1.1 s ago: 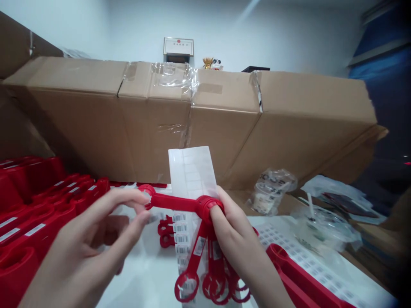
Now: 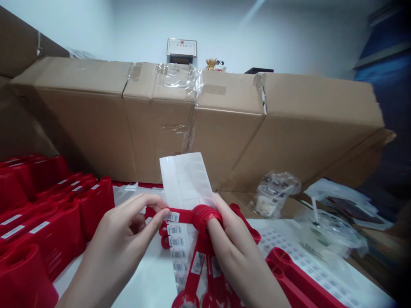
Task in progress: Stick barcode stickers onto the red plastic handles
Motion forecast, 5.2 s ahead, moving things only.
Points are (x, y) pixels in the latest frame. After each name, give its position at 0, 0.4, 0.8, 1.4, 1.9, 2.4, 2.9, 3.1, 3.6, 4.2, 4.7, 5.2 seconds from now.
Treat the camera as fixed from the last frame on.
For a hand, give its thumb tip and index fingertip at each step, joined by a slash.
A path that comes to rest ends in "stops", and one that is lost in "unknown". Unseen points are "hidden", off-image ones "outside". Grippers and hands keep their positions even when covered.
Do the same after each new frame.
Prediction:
white barcode sticker sheet: (191, 221) (191, 220) (190, 222) (200, 216) (203, 217) (206, 220) (204, 217) (204, 217) (202, 219) (198, 220) stops
bunch of red plastic handles: (204, 242) (205, 242) (203, 239) (205, 230) (207, 228) (211, 229) (210, 234) (210, 236) (210, 238) (208, 244) (206, 246) (206, 247)
small barcode sticker: (172, 216) (171, 215) (172, 209) (179, 201) (182, 193) (184, 196) (184, 216) (184, 219) (180, 226) (198, 254) (195, 259) (195, 260)
small barcode sticker: hidden hidden hidden hidden hidden (138, 163) (147, 181) (145, 179) (139, 174) (170, 218) (175, 217) (175, 217)
small barcode sticker: hidden hidden hidden hidden hidden (134, 156) (146, 172) (145, 171) (136, 159) (157, 183) (152, 173) (153, 174)
left hand: (172, 209)/(168, 216) (171, 208)/(167, 215) (168, 201)/(154, 195) (159, 185)/(146, 179) (180, 204)/(177, 210) (146, 187)/(139, 172) (149, 193)/(143, 176) (149, 199)/(142, 175) (148, 202)/(134, 169) (164, 212)/(145, 193) (171, 208)/(149, 182) (171, 208)/(151, 184)
right hand: (204, 205)/(198, 219) (204, 204)/(196, 215) (203, 204)/(194, 213) (211, 193)/(198, 189) (215, 193)/(205, 202) (215, 193)/(215, 208) (214, 196)/(199, 194) (216, 198)/(201, 197) (213, 201)/(197, 196) (209, 201)/(210, 219) (208, 207)/(201, 221) (207, 205)/(201, 220)

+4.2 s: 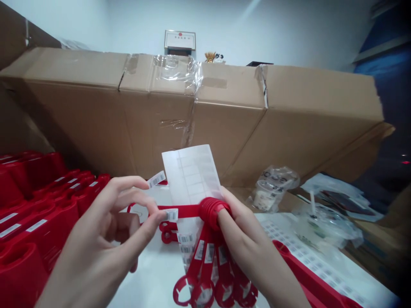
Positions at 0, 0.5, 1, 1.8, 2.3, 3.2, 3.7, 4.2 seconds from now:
white barcode sticker sheet: (200, 216) (196, 215) (196, 214) (188, 218) (184, 220) (176, 209) (170, 246) (199, 276)
bunch of red plastic handles: (209, 240) (208, 242) (208, 243) (197, 243) (193, 245) (202, 231) (239, 224) (223, 229)
small barcode sticker: (200, 250) (197, 254) (197, 256) (187, 259) (183, 261) hidden hidden hidden
small barcode sticker: (170, 214) (175, 213) (175, 213) (165, 218) (160, 221) (181, 217) (221, 218) hidden
small barcode sticker: (156, 179) (151, 169) (152, 170) (159, 191) (158, 194) (154, 170) hidden hidden
left hand: (164, 209)/(144, 189) (171, 204)/(148, 178) (172, 204)/(150, 180) (158, 186)/(152, 196) (160, 186)/(132, 187) (168, 189)/(156, 182) (172, 213)/(165, 203) (192, 233)/(183, 231)
right hand: (210, 197)/(211, 215) (209, 202)/(203, 217) (209, 200)/(202, 215) (198, 206)/(187, 215) (198, 209)/(185, 220) (208, 206)/(197, 205) (233, 189)/(229, 187) (217, 200)/(219, 195)

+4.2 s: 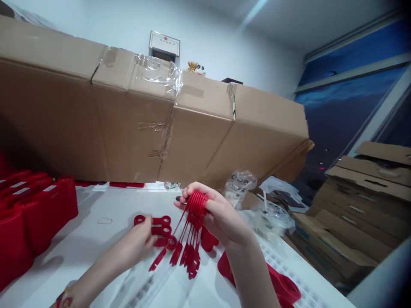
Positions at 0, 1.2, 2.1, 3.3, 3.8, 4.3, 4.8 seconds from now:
bunch of red plastic handles: (191, 227) (176, 227) (155, 212) (151, 223) (109, 227) (99, 232) (99, 232)
bunch of red plastic handles: (161, 242) (161, 242) (161, 242) (161, 242) (161, 242) (161, 242) (152, 237)
left hand: (165, 233)/(155, 233) (178, 235)/(176, 256) (148, 231)/(143, 227) (130, 194)/(122, 204) (96, 176)/(93, 189) (138, 239)/(134, 236) (159, 248)/(159, 242)
right hand: (188, 199)/(190, 195) (178, 220)/(165, 205) (182, 210)/(169, 197) (159, 227)/(153, 228) (104, 236)/(108, 231) (145, 225)/(147, 222) (155, 245)/(156, 240)

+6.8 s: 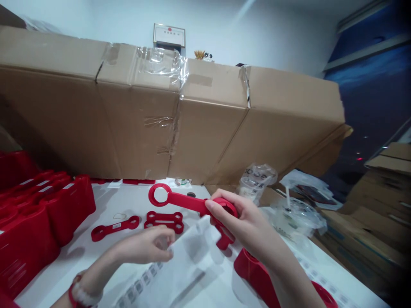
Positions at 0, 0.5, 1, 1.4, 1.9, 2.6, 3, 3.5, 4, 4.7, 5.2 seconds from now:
white barcode sticker sheet: (170, 269) (175, 237) (177, 232) (181, 231) (174, 232) (184, 227) (182, 231) (184, 233) (184, 232) (170, 234) (176, 232)
bunch of red plastic handles: (189, 203) (156, 221) (151, 215) (153, 219) (135, 225) (154, 209) hidden hidden (152, 208) hidden (143, 217)
small barcode sticker: hidden (182, 185) (171, 182) (161, 189) (152, 195) (157, 204) (167, 214) (168, 217) (170, 209) (161, 214) (171, 217)
left hand: (171, 256)/(172, 252) (173, 225)/(172, 225) unknown
right hand: (202, 199)/(213, 220) (182, 208)/(193, 231) (185, 202)/(181, 200) (178, 210)/(188, 218) (169, 220)/(192, 235) (181, 202)/(189, 209) (183, 201)/(181, 200) (183, 204)/(182, 205) (182, 200)/(181, 199) (179, 208)/(172, 214) (192, 210)/(187, 217)

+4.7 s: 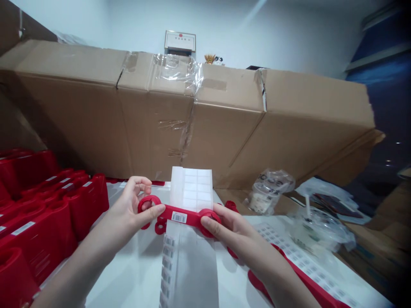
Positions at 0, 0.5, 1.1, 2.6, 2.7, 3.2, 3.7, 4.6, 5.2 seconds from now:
white barcode sticker sheet: (191, 238) (194, 237) (200, 236) (229, 236) (229, 237) (210, 245) (210, 250) (211, 250) (211, 243)
bunch of red plastic handles: (180, 216) (184, 220) (197, 232) (220, 208) (222, 209) (209, 227) (209, 234) (209, 234) (206, 225)
small barcode sticker: (179, 217) (190, 221) (212, 257) hidden hidden hidden hidden hidden hidden
small barcode sticker: hidden hidden hidden hidden hidden (178, 272) (175, 281) (174, 278) hidden
left hand: (166, 198)/(150, 189) (158, 197)/(150, 190) (163, 210)/(155, 200) (199, 245)/(207, 250) (208, 264)/(221, 270) (190, 212)/(182, 230) (189, 219)/(182, 236) (188, 218)/(181, 236) (174, 205)/(153, 197)
right hand: (199, 212)/(190, 218) (210, 215)/(205, 222) (217, 211)/(206, 215) (238, 199)/(235, 211) (237, 198)/(236, 210) (220, 209)/(221, 226) (217, 214)/(217, 230) (218, 216)/(216, 232) (216, 208)/(218, 227)

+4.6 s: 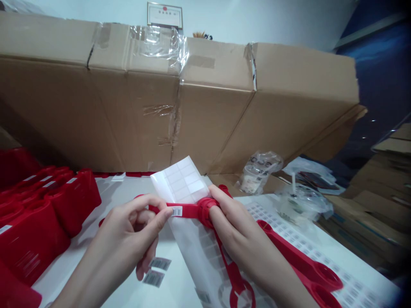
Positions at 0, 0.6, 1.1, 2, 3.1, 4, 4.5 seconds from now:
white barcode sticker sheet: (199, 233) (201, 226) (187, 224) (185, 220) (192, 232) (183, 229) (192, 220)
bunch of red plastic handles: (198, 217) (195, 209) (188, 209) (192, 199) (189, 208) (179, 205) (185, 197)
small barcode sticker: (175, 211) (177, 200) (171, 201) hidden hidden hidden hidden
small barcode sticker: (161, 264) hidden hidden hidden (169, 210) (164, 200) (178, 194)
left hand: (175, 204)/(169, 222) (161, 192)/(140, 186) (168, 192)/(154, 183) (144, 197)/(160, 194) (168, 200)/(156, 187) (170, 193)/(149, 180) (143, 177)/(156, 186)
right hand: (207, 200)/(204, 214) (206, 192)/(208, 209) (202, 199)/(199, 212) (203, 182)/(193, 182) (200, 194)/(200, 211) (195, 195)/(195, 212) (208, 185)/(198, 193)

